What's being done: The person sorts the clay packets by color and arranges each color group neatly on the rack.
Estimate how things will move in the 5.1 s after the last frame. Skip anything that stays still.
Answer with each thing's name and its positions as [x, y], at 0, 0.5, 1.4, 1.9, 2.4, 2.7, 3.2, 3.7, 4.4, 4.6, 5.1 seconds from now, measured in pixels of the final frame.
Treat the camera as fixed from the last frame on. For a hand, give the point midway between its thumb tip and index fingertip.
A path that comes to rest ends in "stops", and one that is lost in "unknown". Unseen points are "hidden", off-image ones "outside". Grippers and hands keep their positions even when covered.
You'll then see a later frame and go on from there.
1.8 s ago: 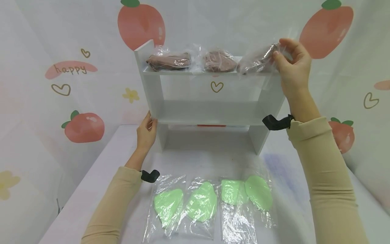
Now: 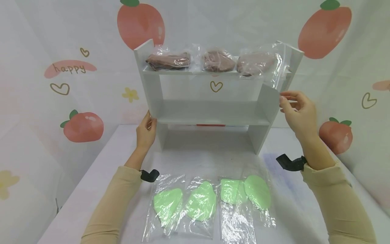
oval green clay packet: [257, 192] [257, 192] [257, 192] [257, 192] [256, 190] [255, 190] [251, 178] [247, 166] [237, 155] [233, 152] [219, 143]
right hand: [280, 95] [260, 131] [259, 170] [255, 180] [251, 178] [249, 180] [250, 173] [246, 160] [238, 150] [234, 147] [223, 142]

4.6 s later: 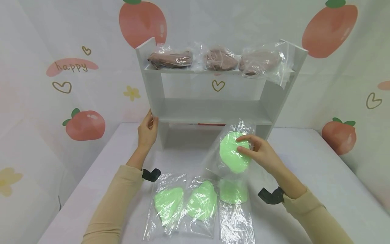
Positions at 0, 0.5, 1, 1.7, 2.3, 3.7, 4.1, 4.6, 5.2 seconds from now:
oval green clay packet: [235, 152] [221, 143] [211, 131] [197, 119] [189, 113] [173, 112] stops
right hand: [236, 146] [225, 141] [214, 127] [199, 114] [189, 112] [177, 111] [177, 111] [178, 111] [190, 120]

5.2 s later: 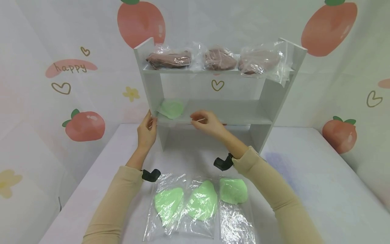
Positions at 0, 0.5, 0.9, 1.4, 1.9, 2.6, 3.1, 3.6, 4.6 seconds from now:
square green clay packet: [234, 193] [234, 193] [234, 193] [234, 193] [234, 193] [233, 193] [233, 191] [234, 182] [233, 157]
right hand: [189, 120] [207, 134] [223, 145] [233, 159] [236, 176] [235, 187] [234, 185] [235, 174] [239, 155]

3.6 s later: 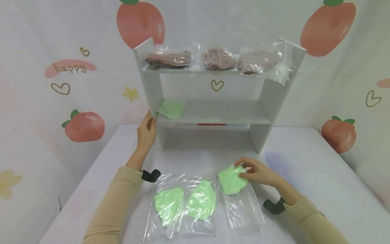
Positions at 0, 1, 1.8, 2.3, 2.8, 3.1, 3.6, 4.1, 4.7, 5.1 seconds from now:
square green clay packet: [233, 182] [232, 157] [226, 141] [223, 132] [217, 126] [213, 122] [205, 118] [202, 116] [200, 110] [198, 108]
right hand: [235, 174] [238, 155] [234, 144] [230, 133] [225, 128] [220, 125] [209, 120] [207, 114] [205, 109] [207, 108]

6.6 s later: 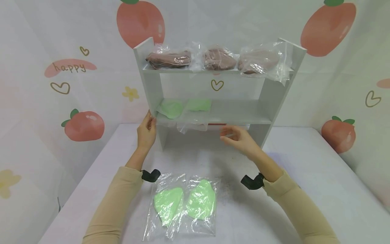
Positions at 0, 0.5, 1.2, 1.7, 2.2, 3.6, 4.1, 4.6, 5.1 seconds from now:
pear-shaped green clay packet: [201, 201] [201, 201] [201, 201] [201, 200] [201, 200] [208, 177] [215, 169] [222, 155] [227, 150]
right hand: [219, 135] [217, 159] [209, 178] [204, 185] [203, 189] [212, 173] [219, 164] [229, 148] [235, 150]

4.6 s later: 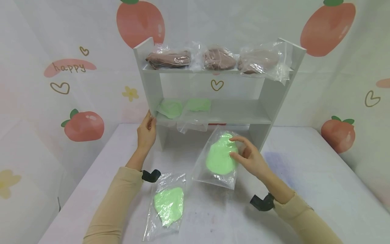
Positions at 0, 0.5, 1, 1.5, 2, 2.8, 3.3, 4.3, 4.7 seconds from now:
pear-shaped green clay packet: [222, 155] [227, 150] [236, 135] [237, 124] [240, 117] [235, 112] [230, 109] [226, 110] [226, 111]
right hand: [229, 148] [235, 150] [239, 137] [242, 125] [242, 117] [236, 111] [233, 111] [230, 113] [235, 113]

